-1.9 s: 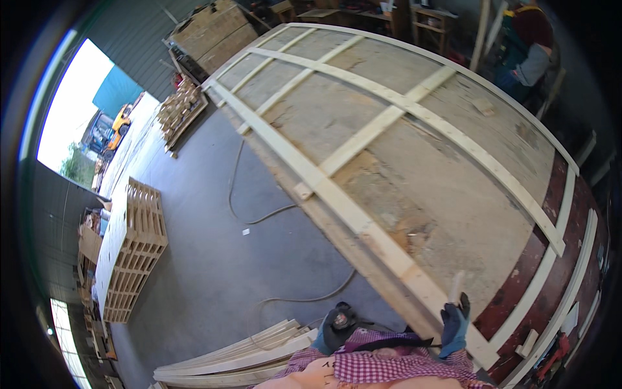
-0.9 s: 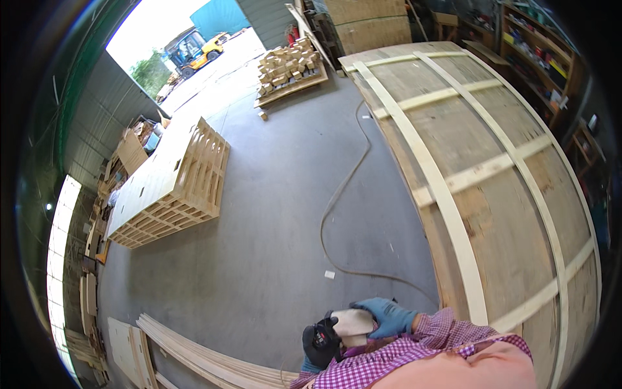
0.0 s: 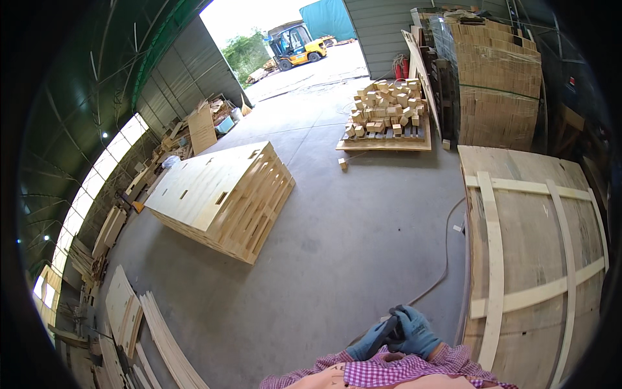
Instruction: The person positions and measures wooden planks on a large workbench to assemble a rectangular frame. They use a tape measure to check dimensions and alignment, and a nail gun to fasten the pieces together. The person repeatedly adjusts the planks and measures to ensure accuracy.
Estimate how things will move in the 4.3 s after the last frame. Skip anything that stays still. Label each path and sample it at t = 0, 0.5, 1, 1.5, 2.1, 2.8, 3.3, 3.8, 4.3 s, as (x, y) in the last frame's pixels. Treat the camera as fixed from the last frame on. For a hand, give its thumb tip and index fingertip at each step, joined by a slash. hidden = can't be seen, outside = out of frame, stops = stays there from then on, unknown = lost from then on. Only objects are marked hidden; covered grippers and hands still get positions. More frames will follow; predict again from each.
black tape measure with green blade: (393, 329) (455, 220) (499, 181) (508, 194) (522, 196) (544, 197) (543, 196) (540, 199) (515, 175)
small stepped wooden block: (392, 320) (408, 192) (457, 148) (513, 148) (546, 176) (551, 171) (550, 172) (549, 173) (550, 168)
left hand: (393, 322)/(402, 321) (404, 204)/(391, 203) (446, 156)/(448, 162) (505, 154)/(505, 159) (539, 185)/(540, 182) (536, 188)/(546, 175) (537, 189)/(545, 178) (537, 190)/(545, 178) (516, 177)/(515, 186)
right hand: (387, 344)/(393, 312) (462, 216)/(458, 211) (508, 180)/(504, 173) (517, 197)/(515, 200) (530, 200)/(528, 204) (551, 200)/(549, 200) (551, 198)/(547, 200) (547, 201)/(546, 204) (511, 170)/(527, 172)

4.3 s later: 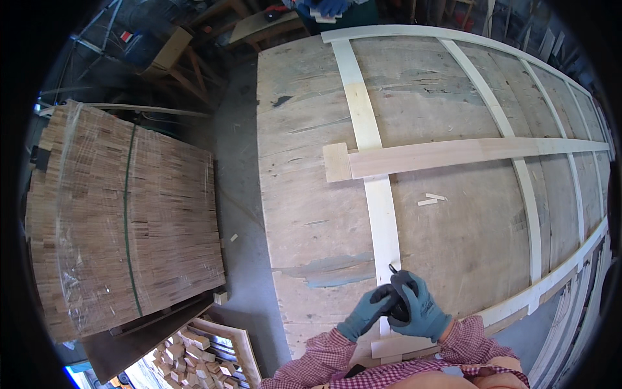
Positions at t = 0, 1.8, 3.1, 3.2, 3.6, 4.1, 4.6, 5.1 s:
black tape measure with green blade: (398, 303) (398, 263) (381, 259) stops
long pale wooden plank: (491, 149) (491, 149) (491, 149) (442, 165) stops
left hand: (394, 295)/(400, 288) (347, 201)/(324, 169) (351, 193)/(334, 153) (354, 191)/(338, 150) (357, 186)/(340, 148) stops
right hand: (391, 318)/(398, 278) (385, 266)/(391, 254) (371, 262)/(388, 242) stops

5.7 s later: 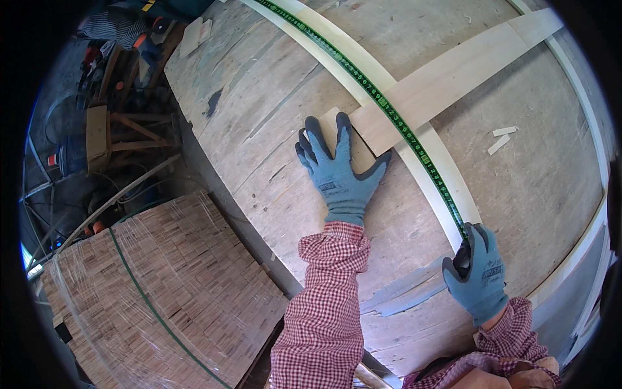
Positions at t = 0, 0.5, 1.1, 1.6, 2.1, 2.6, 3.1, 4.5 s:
small stepped wooden block: (349, 142) (350, 142) (350, 142) (351, 140) (348, 142) (342, 139) (338, 138) (334, 140)
left hand: (385, 154)/(343, 115) (384, 154)/(344, 115) (389, 156)/(344, 115) (391, 154)/(327, 115) (392, 157)/(331, 115) (383, 160)/(367, 125) (384, 160)/(371, 129) (377, 160)/(366, 127)

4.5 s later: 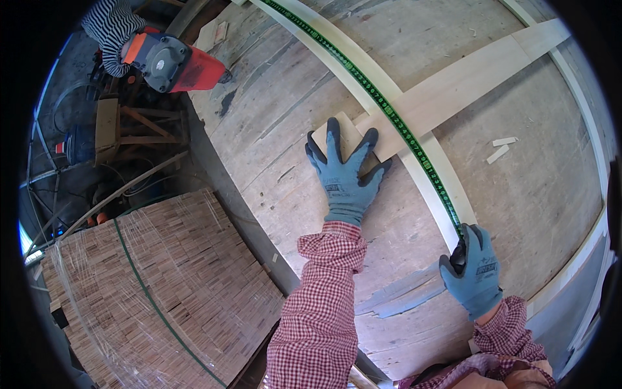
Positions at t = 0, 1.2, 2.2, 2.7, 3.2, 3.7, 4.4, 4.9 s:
black tape measure with green blade: (459, 255) (513, 326) outside (491, 384) (488, 373) (485, 376) (488, 376) (492, 388)
small stepped wooden block: (343, 143) (341, 136) (333, 131) (333, 133) (320, 134) (310, 123) (319, 126) (346, 151)
long pale wooden plank: (470, 79) (497, 7) stops
left hand: (382, 165)/(374, 133) (377, 162)/(372, 129) (363, 156)/(359, 125) (362, 152)/(357, 125) (339, 136)/(336, 113) (321, 123)/(316, 100) (333, 129)/(328, 105) (366, 165)/(328, 134)
right hand: (444, 262)/(466, 228) (501, 335)/(513, 314) outside/(494, 387) outside/(491, 378) (478, 382)/(488, 367) (477, 384)/(486, 367) (480, 383)/(489, 368) (489, 388)/(496, 381)

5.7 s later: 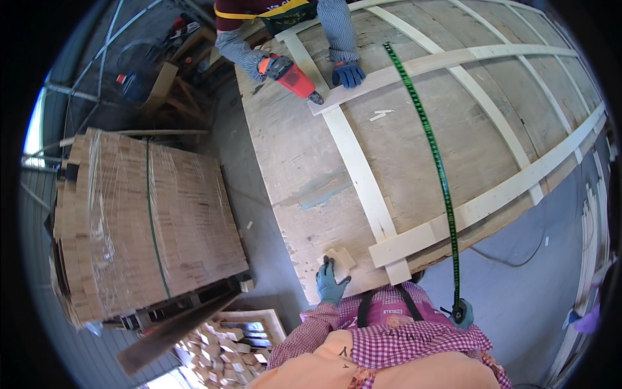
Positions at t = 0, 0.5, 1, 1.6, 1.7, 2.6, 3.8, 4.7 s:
black tape measure with green blade: (458, 313) (477, 311) (459, 333) (503, 315) (517, 309) (562, 240) (561, 217) (561, 201)
small stepped wooden block: (339, 261) (347, 256) (345, 246) (432, 236) (460, 232) (482, 161) stops
left hand: (352, 279)/(332, 258) (364, 262)/(332, 249) (358, 260)/(330, 232) (436, 247)/(401, 224) (463, 245)/(432, 219) (507, 165)/(491, 144) (506, 176)/(488, 155) (501, 218)/(487, 210)
right hand: (454, 314)/(460, 302) (470, 317)/(477, 301) (453, 333)/(461, 324) (495, 318)/(504, 306) (512, 311)/(519, 301) (559, 245)/(559, 235) (559, 226)/(558, 213) (563, 210)/(560, 197)

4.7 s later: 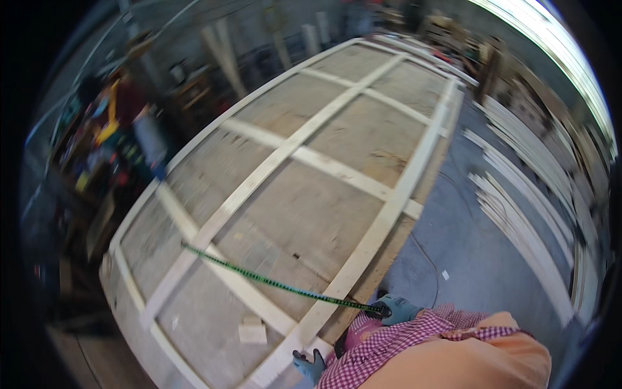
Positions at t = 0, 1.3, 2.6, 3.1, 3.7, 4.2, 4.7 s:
black tape measure with green blade: (380, 310) (501, 177) (473, 86) stops
left hand: (316, 351)/(295, 353) (481, 154)/(480, 157) (462, 79)/(461, 80) (468, 88)/(471, 89) stops
right hand: (383, 321)/(378, 306) (500, 179)/(496, 171) (476, 80)/(470, 76) (463, 73)/(461, 71) (456, 71)/(454, 68) stops

